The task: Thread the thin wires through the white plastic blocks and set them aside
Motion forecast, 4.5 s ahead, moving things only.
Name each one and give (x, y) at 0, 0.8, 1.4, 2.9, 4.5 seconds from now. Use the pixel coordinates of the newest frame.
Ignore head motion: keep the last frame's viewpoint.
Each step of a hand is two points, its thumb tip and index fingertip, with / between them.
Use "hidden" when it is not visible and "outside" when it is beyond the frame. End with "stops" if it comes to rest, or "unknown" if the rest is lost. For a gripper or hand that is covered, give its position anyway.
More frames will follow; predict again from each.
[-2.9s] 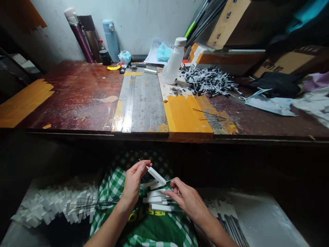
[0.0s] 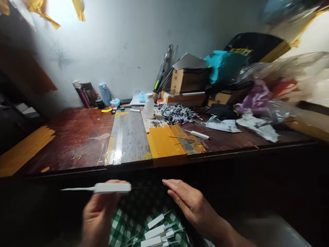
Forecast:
white plastic block with thin wire: (113, 187) (142, 201) (143, 201) (147, 204) (195, 139)
left hand: (116, 194)/(114, 185) (124, 188)/(129, 186) (129, 190)/(133, 189) (135, 190)/(139, 190) unknown
right hand: (171, 193)/(161, 183) (165, 216)/(170, 221) (164, 216)/(167, 216) (159, 216)/(158, 224) (174, 197)/(163, 192)

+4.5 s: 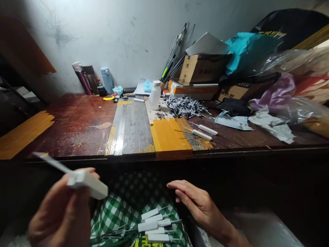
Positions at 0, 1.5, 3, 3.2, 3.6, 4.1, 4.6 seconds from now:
white plastic block with thin wire: hidden (147, 194) (203, 132) stops
right hand: (178, 193)/(167, 187) (163, 209)/(167, 214) (225, 140)/(224, 138) (213, 148)/(209, 145) (177, 194)/(166, 186) (167, 207)/(164, 213) (166, 204)/(168, 212)

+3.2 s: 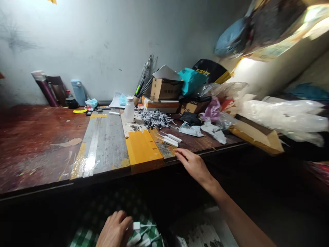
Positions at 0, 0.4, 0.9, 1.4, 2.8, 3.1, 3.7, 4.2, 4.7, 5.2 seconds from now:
white plastic block with thin wire: hidden (127, 207) (125, 212) (126, 212) (125, 213) (126, 213) (128, 213) (125, 212) (125, 216) (126, 216)
left hand: (134, 226)/(135, 230) (125, 213)/(128, 205) (108, 197)/(112, 194) (110, 199)/(115, 197) (109, 198)/(114, 196) (110, 199)/(115, 197) (121, 202)/(117, 196) (115, 199)/(116, 196) (109, 198)/(113, 196) (111, 199)/(116, 198)
right hand: (177, 155)/(174, 152) (150, 206)/(140, 201) (143, 224)/(141, 232) (142, 222)/(145, 229) (143, 226)/(140, 234) (144, 229)/(148, 234) (143, 234)/(148, 234) (142, 230)/(137, 236) (141, 235)/(146, 239) (139, 235)/(142, 234)

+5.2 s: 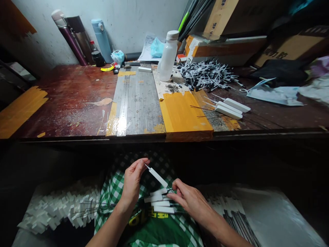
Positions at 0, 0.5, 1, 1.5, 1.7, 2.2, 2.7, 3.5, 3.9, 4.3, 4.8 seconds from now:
white plastic block with thin wire: (158, 177) (163, 177) (161, 184) (162, 182) (163, 182) (167, 179) (165, 182) (162, 182) (163, 182) stops
left hand: (143, 160)/(148, 160) (153, 166)/(153, 166) (152, 169)/(155, 171) (151, 165)/(153, 166) (152, 166)/(155, 166) (160, 171)/(156, 163) (163, 171)/(156, 162) (147, 162)/(152, 161) stops
right hand: (170, 193)/(173, 194) (170, 186)/(166, 185) (168, 189)/(168, 208) (170, 195)/(175, 201) (169, 197)/(178, 199) (172, 192)/(178, 195) (172, 195)/(171, 202) (171, 198)/(175, 203) (170, 198)/(178, 202) (171, 196)/(180, 201) (173, 193)/(179, 198)

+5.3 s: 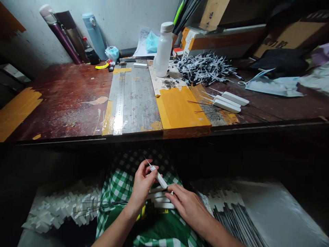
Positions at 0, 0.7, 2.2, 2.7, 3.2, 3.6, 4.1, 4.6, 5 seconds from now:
white plastic block with thin wire: (160, 178) (158, 179) (205, 125) (237, 96) (235, 98) stops
white plastic block with thin wire: hidden hidden hidden hidden (55, 176) (150, 167) (154, 171) stops
left hand: (158, 168)/(152, 161) (146, 161)/(149, 160) (161, 180)/(158, 176) unknown
right hand: (168, 194)/(167, 194) (170, 194)/(167, 200) (236, 142)/(228, 142) (263, 97)/(259, 92) (196, 181)/(183, 170) (172, 177)/(166, 177) (173, 183)/(172, 188) (174, 186)/(179, 189) (172, 186)/(172, 190)

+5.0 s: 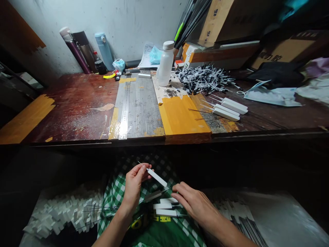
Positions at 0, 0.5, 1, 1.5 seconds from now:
left hand: (146, 165)/(149, 165) (144, 163)/(148, 163) (145, 163)/(149, 163) (154, 169)/(149, 162)
right hand: (175, 192)/(174, 196) (175, 195)/(175, 202) (174, 197)/(180, 202) (173, 198)/(176, 201)

